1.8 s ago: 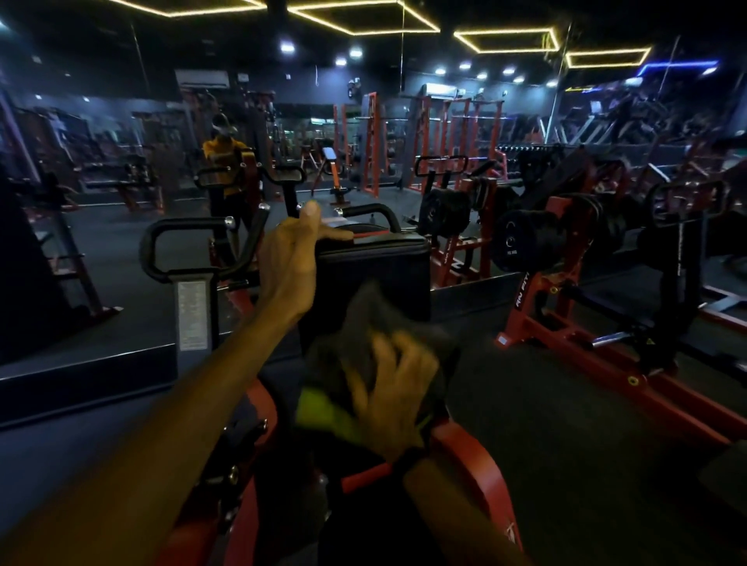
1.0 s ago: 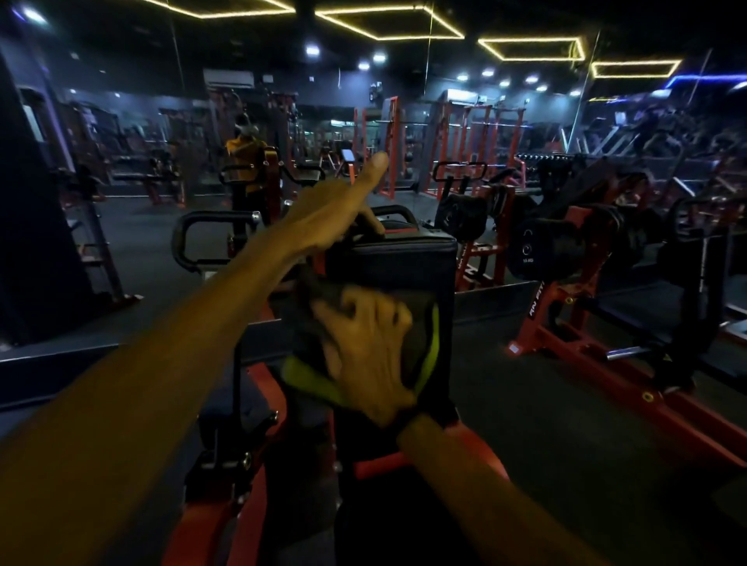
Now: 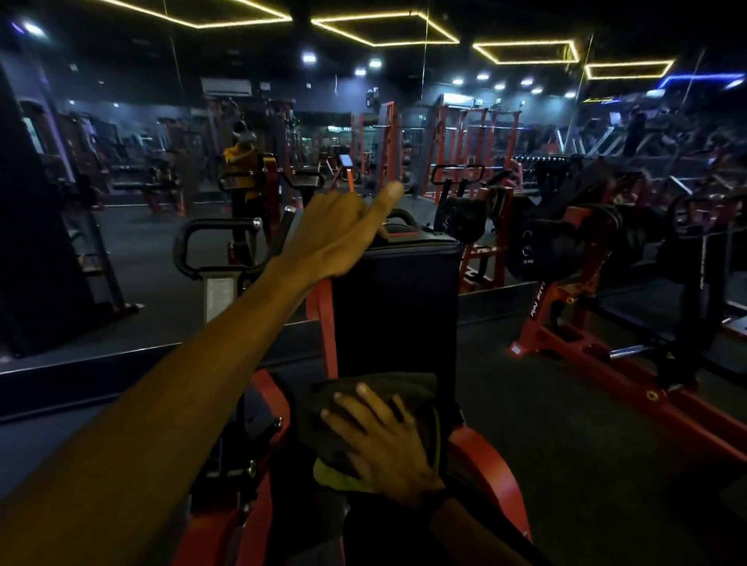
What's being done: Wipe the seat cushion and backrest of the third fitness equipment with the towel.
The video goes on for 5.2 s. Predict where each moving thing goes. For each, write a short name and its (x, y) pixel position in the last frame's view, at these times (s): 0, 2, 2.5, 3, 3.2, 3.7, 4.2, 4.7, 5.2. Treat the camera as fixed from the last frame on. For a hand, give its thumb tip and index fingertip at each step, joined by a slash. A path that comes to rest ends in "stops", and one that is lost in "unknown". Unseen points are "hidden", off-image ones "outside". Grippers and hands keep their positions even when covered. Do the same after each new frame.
grey and green towel: (368, 426) hidden hidden (397, 411) (430, 363) (438, 316) (437, 302) (386, 265) (384, 411)
left hand: (390, 177)/(375, 233) (391, 232)/(379, 235) (391, 230)/(377, 234) (389, 233)/(374, 238) (387, 233)/(374, 236) (381, 226)/(373, 238) (385, 220)/(375, 241) (296, 229)/(329, 234) (293, 327)/(269, 304)

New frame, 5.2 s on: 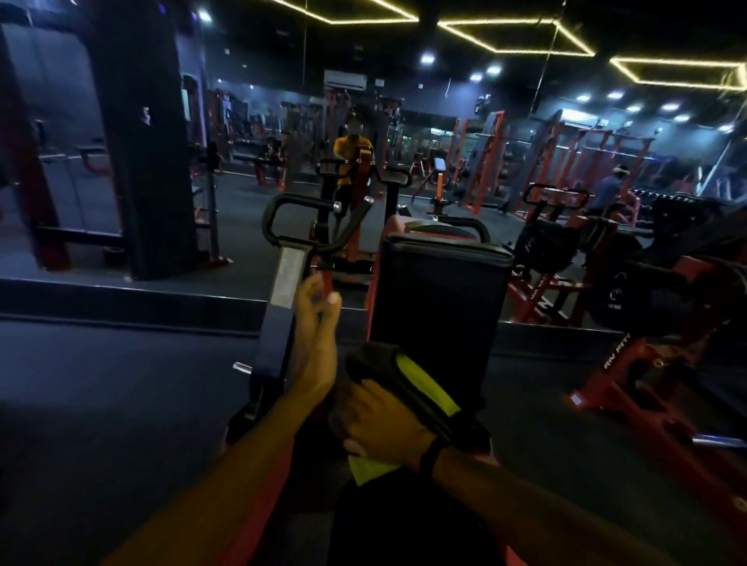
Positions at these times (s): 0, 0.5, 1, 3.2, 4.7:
grey and green towel: (403, 403) (434, 267) (428, 358) (482, 367) (395, 255)
left hand: (334, 297)/(321, 274) (347, 220)/(343, 196) (390, 233)/(390, 210) (424, 216)/(441, 236) (340, 258)/(305, 232)
right hand: (366, 459)/(364, 426) (392, 231)/(423, 213) (372, 356)/(412, 317) (494, 322)/(505, 336) (329, 271)/(348, 249)

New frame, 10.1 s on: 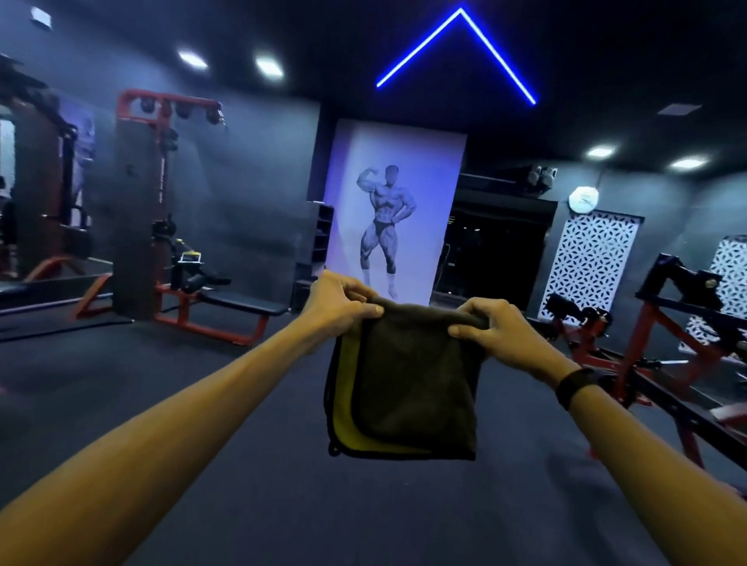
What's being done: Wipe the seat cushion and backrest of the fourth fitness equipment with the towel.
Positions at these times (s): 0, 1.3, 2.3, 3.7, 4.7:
grey and green towel: (404, 380) (488, 290) (521, 291) (547, 285) (553, 285)
left hand: (382, 311)/(378, 301) (479, 264)/(480, 262) (509, 275)/(511, 271) (540, 273)/(538, 272) (557, 271)/(557, 271)
right hand: (448, 329)/(454, 325) (515, 274)/(518, 264) (544, 278)/(543, 273) (563, 274)/(566, 270) (567, 281)/(568, 280)

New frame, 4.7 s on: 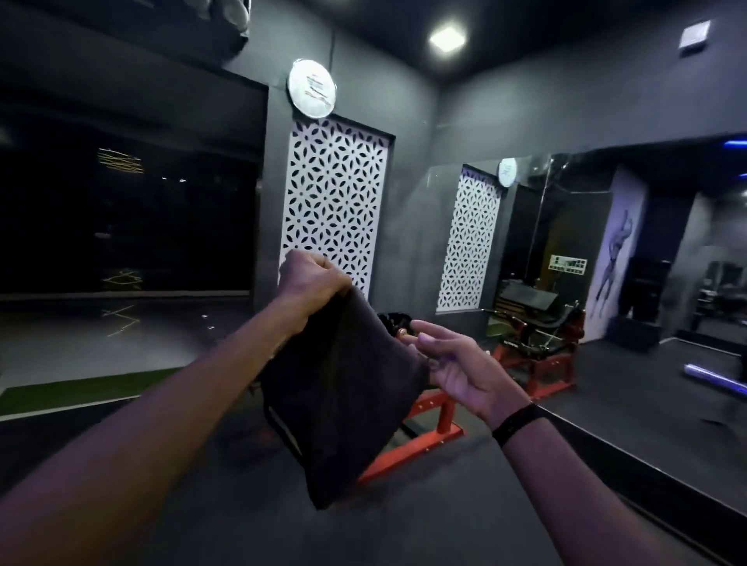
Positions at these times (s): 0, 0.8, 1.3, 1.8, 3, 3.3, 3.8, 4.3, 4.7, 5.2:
grey and green towel: (341, 387) (476, 326) (511, 310) (544, 297) (709, 330) outside outside outside outside outside
left hand: (345, 282)/(343, 284) (459, 285)/(457, 286) (495, 280)/(499, 277) (537, 284)/(543, 277) (698, 312)/(703, 306) outside outside outside outside outside
right hand: (416, 345)/(408, 329) (520, 303)/(522, 288) (545, 287)/(548, 275) (570, 301)/(572, 288) outside/(746, 306) outside outside outside outside outside

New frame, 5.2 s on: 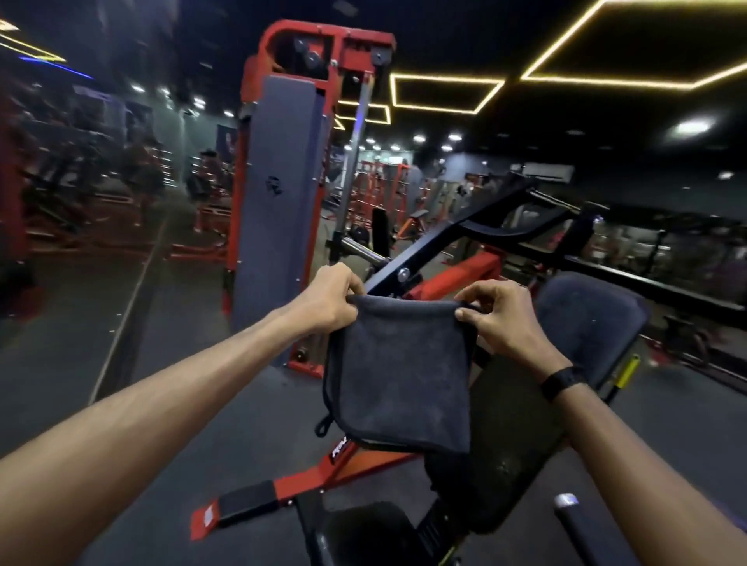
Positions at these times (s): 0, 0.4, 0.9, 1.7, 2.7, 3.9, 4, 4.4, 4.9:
grey and green towel: (400, 373) (449, 309) (454, 298) (502, 300) (581, 287) (584, 292) (582, 290) (578, 286) (628, 303)
left hand: (344, 308)/(363, 308) (418, 270)/(424, 269) (436, 267)/(435, 265) (494, 271)/(498, 270) (564, 257)/(574, 252) (557, 259)/(562, 256) (557, 260)/(561, 256) (556, 260)/(560, 258) (573, 275)/(581, 270)
right hand: (459, 314)/(458, 303) (499, 280)/(498, 271) (498, 275)/(497, 271) (548, 282)/(542, 280) (560, 271)/(578, 269) (561, 274)/(602, 265) (559, 269)/(602, 269) (561, 268)/(579, 270) (632, 286)/(644, 298)

